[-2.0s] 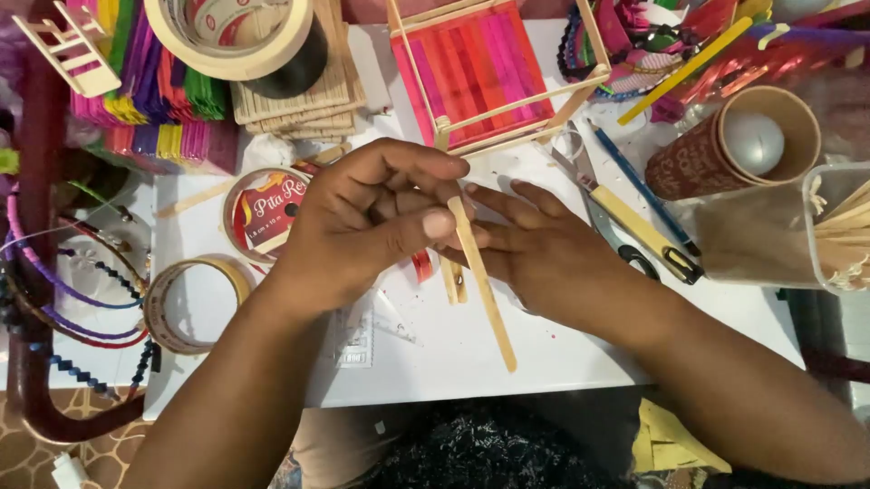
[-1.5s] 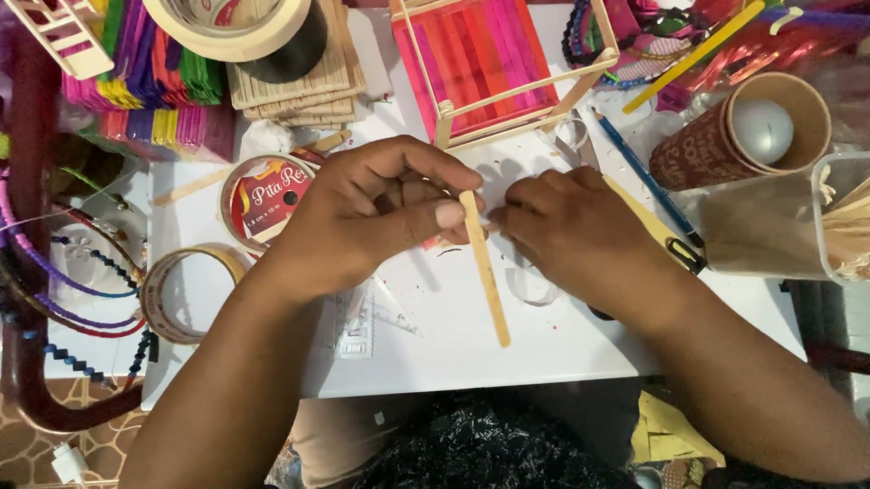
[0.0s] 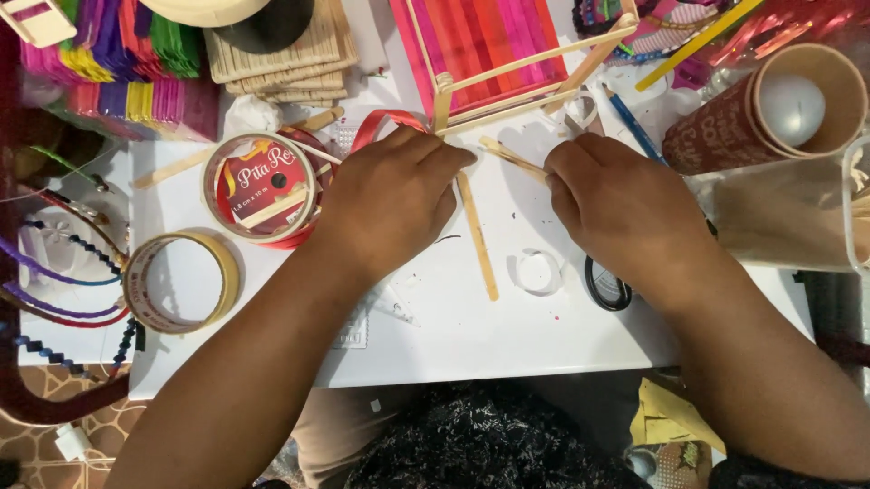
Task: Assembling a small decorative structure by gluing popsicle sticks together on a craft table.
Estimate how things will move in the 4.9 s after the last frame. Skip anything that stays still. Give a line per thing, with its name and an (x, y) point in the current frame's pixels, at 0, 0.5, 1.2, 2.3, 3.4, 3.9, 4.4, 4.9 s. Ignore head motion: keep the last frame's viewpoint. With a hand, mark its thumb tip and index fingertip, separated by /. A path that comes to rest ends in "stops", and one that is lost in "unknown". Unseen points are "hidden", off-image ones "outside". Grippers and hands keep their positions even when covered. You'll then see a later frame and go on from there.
plain tan popsicle stick: (478, 236) (481, 238) (498, 237) (503, 237) (489, 236) stops
popsicle stick with dark knot: (523, 166) (524, 177) (517, 187) (512, 191) (493, 190) (483, 186) (477, 178) (476, 172)
pale popsicle stick: (519, 159) (522, 132) stops
left hand: (439, 179)/(465, 156) (438, 195)/(461, 170) (458, 182)/(501, 167) (480, 164)/(515, 166) (438, 208)/(429, 204) (427, 208)/(422, 203) (420, 200)/(427, 177) (415, 181)/(417, 180)
right hand: (556, 178)/(564, 178) (556, 193)/(541, 177) (548, 200)/(532, 171) (527, 201)/(520, 176) (514, 200)/(508, 175) (536, 201)/(515, 164) (519, 184)/(507, 165) (517, 176)/(506, 161)

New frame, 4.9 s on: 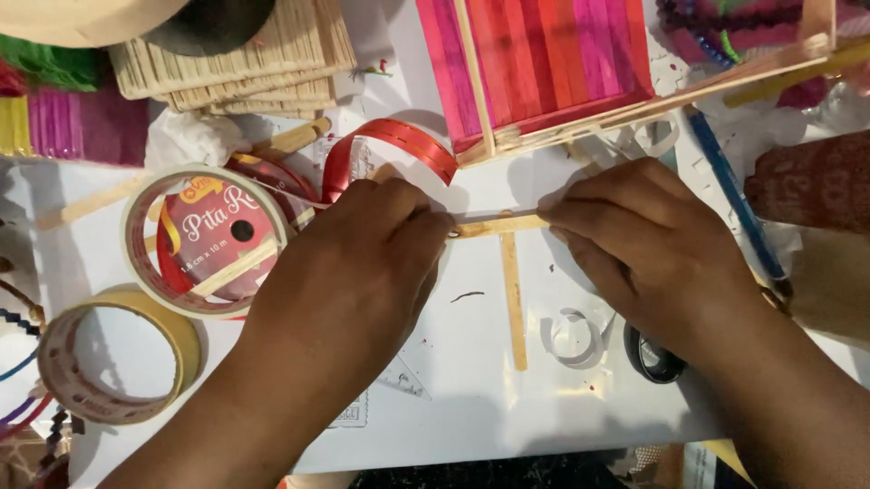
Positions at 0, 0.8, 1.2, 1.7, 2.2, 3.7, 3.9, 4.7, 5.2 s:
left hand: (424, 236)/(427, 236) (402, 234)/(425, 245) (392, 241)/(423, 244) (391, 241)/(422, 247) (447, 215)/(459, 192) (469, 209)/(494, 204) (464, 217)/(495, 203) (447, 239)/(451, 215) (429, 288)/(444, 219)
right hand: (558, 227)/(548, 211) (573, 215)/(540, 210) (568, 217)/(539, 208) (564, 218)/(538, 208) (566, 217)/(539, 208) (563, 216)/(540, 209) (563, 214)/(539, 211) (560, 227)/(520, 217) (623, 243)/(570, 226)

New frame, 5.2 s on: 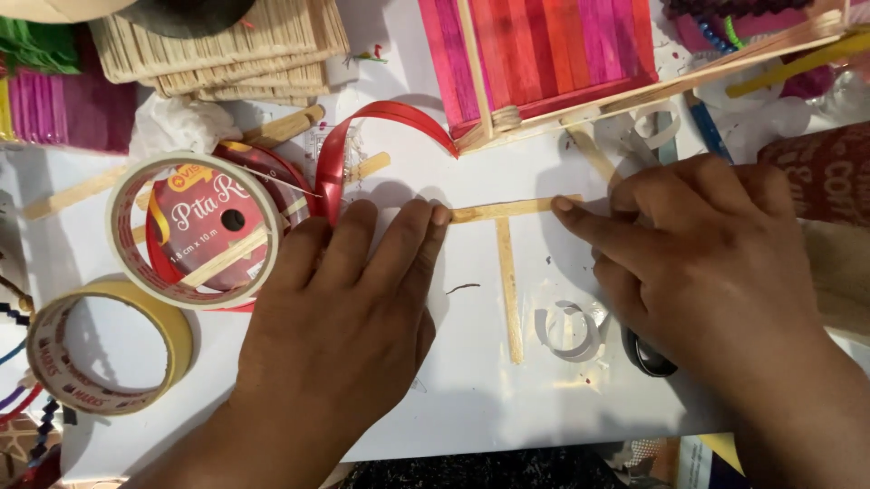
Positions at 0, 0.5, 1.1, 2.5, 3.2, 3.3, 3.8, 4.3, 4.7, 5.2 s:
pale popsicle stick: (601, 162) (601, 162) (612, 168) (504, 236) (498, 231) (498, 232) (503, 230) (499, 228) (496, 220) (493, 219)
left hand: (420, 278)/(436, 207) (410, 280)/(422, 215) (419, 252)/(431, 190) (438, 236)/(439, 241) (437, 237)/(429, 221) (435, 237)/(427, 221) (422, 228)/(432, 232) (404, 233)/(416, 230) (427, 247)/(419, 217) (403, 248)/(408, 214)
right hand: (619, 233)/(564, 216) (639, 243)/(593, 216) (635, 212)/(639, 188) (553, 248)/(550, 234) (567, 246)/(558, 227) (568, 244)/(556, 226) (568, 245)/(557, 234) (565, 252)/(558, 246) (570, 260)/(571, 250) (563, 253)/(556, 238)

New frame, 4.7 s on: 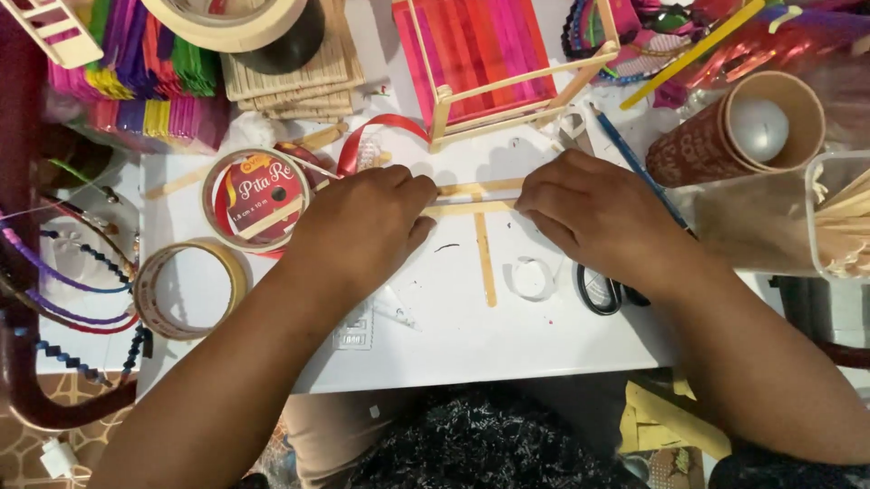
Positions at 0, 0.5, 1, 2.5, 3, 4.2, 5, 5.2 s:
left hand: (425, 221)/(419, 202) (407, 216)/(411, 194) (413, 210)/(415, 193) (412, 215)/(419, 199) (403, 216)/(416, 202) (410, 208)/(403, 212) (411, 206)/(402, 214) (406, 207)/(409, 214)
right hand: (523, 214)/(521, 204) (517, 211)/(512, 200) (517, 210)/(512, 202) (516, 208)/(512, 199) (529, 202)/(522, 197) (531, 201)/(513, 183) (502, 199)/(487, 189) (503, 197)/(486, 189)

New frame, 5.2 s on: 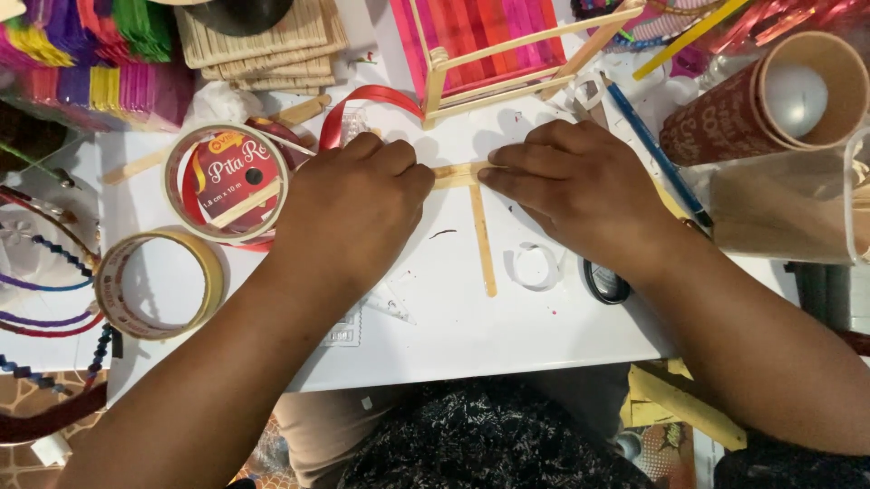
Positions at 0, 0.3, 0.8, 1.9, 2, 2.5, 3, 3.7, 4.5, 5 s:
plain tan popsicle stick: (484, 231) (484, 231) (484, 231) (484, 231) (484, 231) (484, 231) (484, 231) (479, 231) (482, 238) (508, 202)
popsicle stick with dark knot: (470, 168) (470, 169) (468, 169) (466, 166) (465, 166) (468, 168) (477, 167) (474, 167) (489, 185) (497, 160)
pale popsicle stick: (470, 181) (468, 180) (472, 180) (469, 176) (469, 176) (471, 178) (480, 177) (475, 178) (491, 195) (504, 169)
left hand: (395, 190)/(398, 198) (405, 192)/(416, 188) (437, 185)/(449, 181) (441, 207)/(456, 181) (443, 210)/(457, 179) (442, 210)/(458, 178) (446, 192)/(460, 176) (448, 180)/(458, 159) (470, 205)/(482, 172) (475, 187)/(467, 172)
right hand: (501, 178)/(483, 170) (507, 174)/(482, 172) (508, 185)/(478, 179) (515, 207)/(480, 182) (513, 196)/(477, 182) (512, 203)/(480, 180) (521, 191)/(511, 172) (498, 179)/(494, 156) (543, 208)/(544, 133) (515, 208)/(508, 204)

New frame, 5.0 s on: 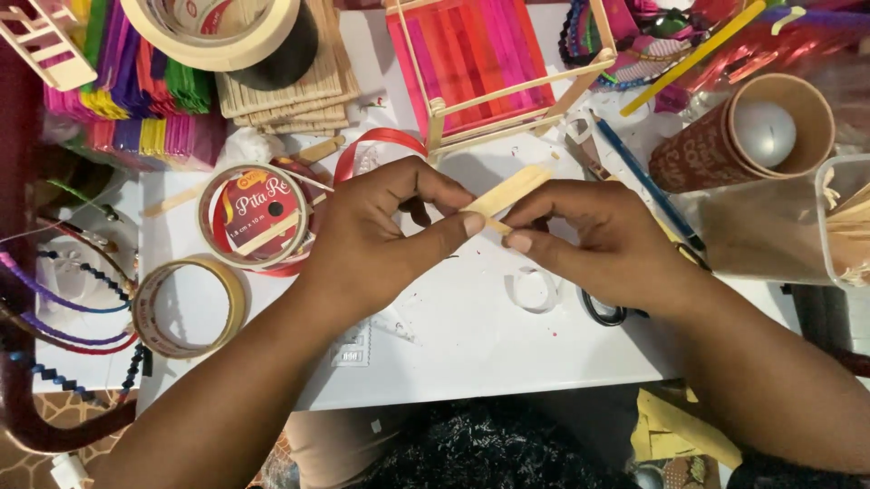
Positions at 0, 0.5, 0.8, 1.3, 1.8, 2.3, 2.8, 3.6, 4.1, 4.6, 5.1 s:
plain tan popsicle stick: (506, 232) (524, 215) (518, 208) (510, 206) (511, 208) (512, 210) (494, 247) (505, 238) (475, 248) stops
popsicle stick with dark knot: (495, 194) (472, 204) (476, 198) (480, 197) (486, 200) (475, 166) (493, 194) (509, 173) (475, 181) (475, 189) (476, 190)
pale popsicle stick: (502, 202) (484, 204) (488, 198) (492, 197) (497, 200) (483, 172) (497, 204) (511, 187) (476, 196) (478, 204) (479, 205)
left hand: (475, 219)/(468, 206) (483, 218)/(472, 201) (478, 218)/(470, 186) (485, 214)/(479, 171) (488, 218)/(480, 171) (461, 189)/(447, 138) (477, 206)/(475, 184) (447, 187)/(443, 162) (487, 206)/(497, 179) (487, 205)/(497, 188) (490, 207)/(498, 189)
right hand: (513, 237)/(507, 234) (519, 237)/(512, 198) (519, 193)/(517, 177) (501, 222)/(509, 191) (485, 235)/(513, 193) (522, 236)/(505, 192) (548, 226)/(539, 169) (600, 184)/(590, 166) (568, 192)/(559, 178) (568, 203)/(544, 186) (570, 200)/(543, 185)

